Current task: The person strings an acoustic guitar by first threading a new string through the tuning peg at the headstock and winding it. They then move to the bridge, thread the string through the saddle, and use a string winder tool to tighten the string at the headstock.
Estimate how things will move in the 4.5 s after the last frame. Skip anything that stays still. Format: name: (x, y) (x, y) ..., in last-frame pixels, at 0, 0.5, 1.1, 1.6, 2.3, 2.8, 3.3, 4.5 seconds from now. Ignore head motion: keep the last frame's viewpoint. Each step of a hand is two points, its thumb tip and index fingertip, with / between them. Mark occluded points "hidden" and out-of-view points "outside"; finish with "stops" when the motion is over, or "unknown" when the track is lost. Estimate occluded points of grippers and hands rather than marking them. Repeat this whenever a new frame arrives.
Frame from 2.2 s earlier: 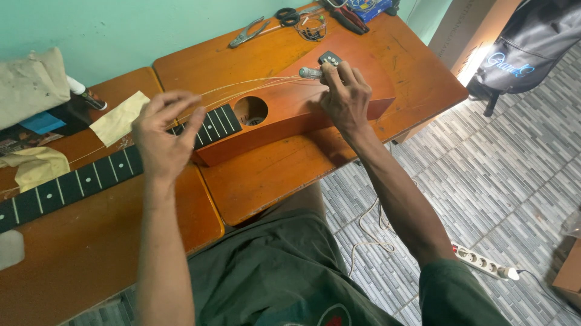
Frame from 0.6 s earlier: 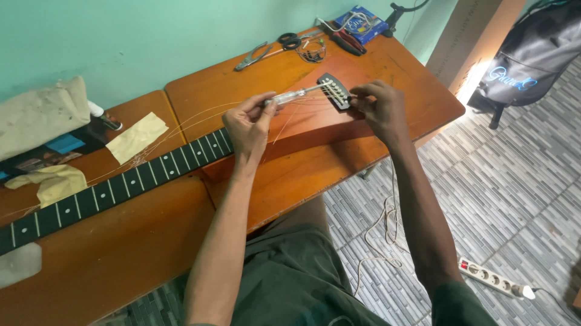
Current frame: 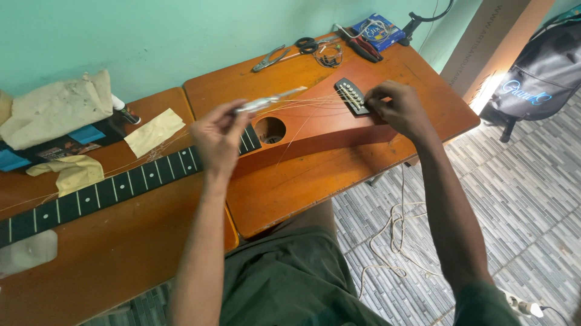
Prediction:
clear-handled screwdriver: (268, 101) (339, 101) (365, 96) hidden hidden hidden hidden hidden
left hand: (247, 114)/(244, 102) (331, 106)/(332, 95) (347, 103)/(360, 97) (326, 98)/(352, 97) (326, 98)/(353, 99) (331, 95)/(356, 99) (335, 93)/(363, 97) (337, 92)/(339, 101)
right hand: (368, 101)/(365, 97) (362, 105)/(360, 102) (366, 98)/(362, 93) (377, 108)/(367, 99) stops

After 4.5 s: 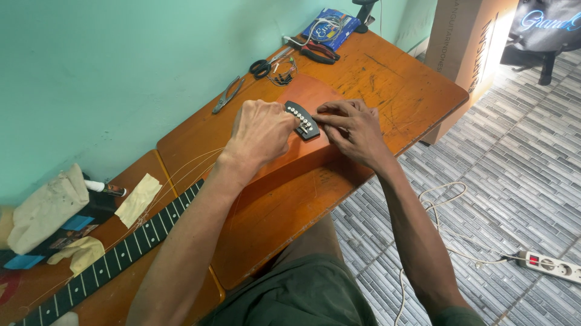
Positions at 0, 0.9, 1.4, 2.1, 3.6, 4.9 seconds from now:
left hand: (270, 128)/(280, 133) (280, 132)/(286, 135) (283, 133)/(288, 133) (284, 131)/(286, 134) (282, 125)/(291, 131) (282, 136)/(293, 132)
right hand: (326, 127)/(313, 120) (320, 126)/(311, 120) (320, 126)/(311, 120) (321, 127)/(311, 120) (317, 127)/(311, 120) (297, 170)/(290, 141)

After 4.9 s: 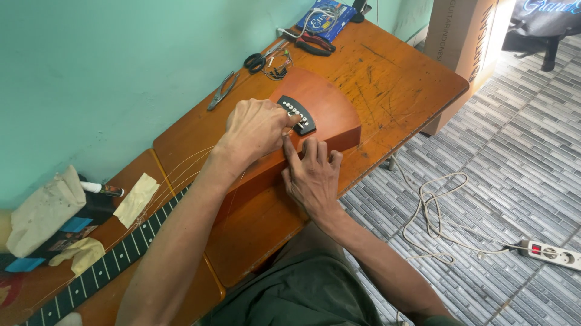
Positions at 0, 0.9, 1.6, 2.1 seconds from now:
left hand: (278, 131)/(289, 128) (279, 130)/(289, 131) (270, 135)/(298, 122) (277, 136)/(297, 116)
right hand: (294, 166)/(286, 137) (337, 116)/(323, 105) (336, 121)/(310, 106) (336, 118)/(311, 109)

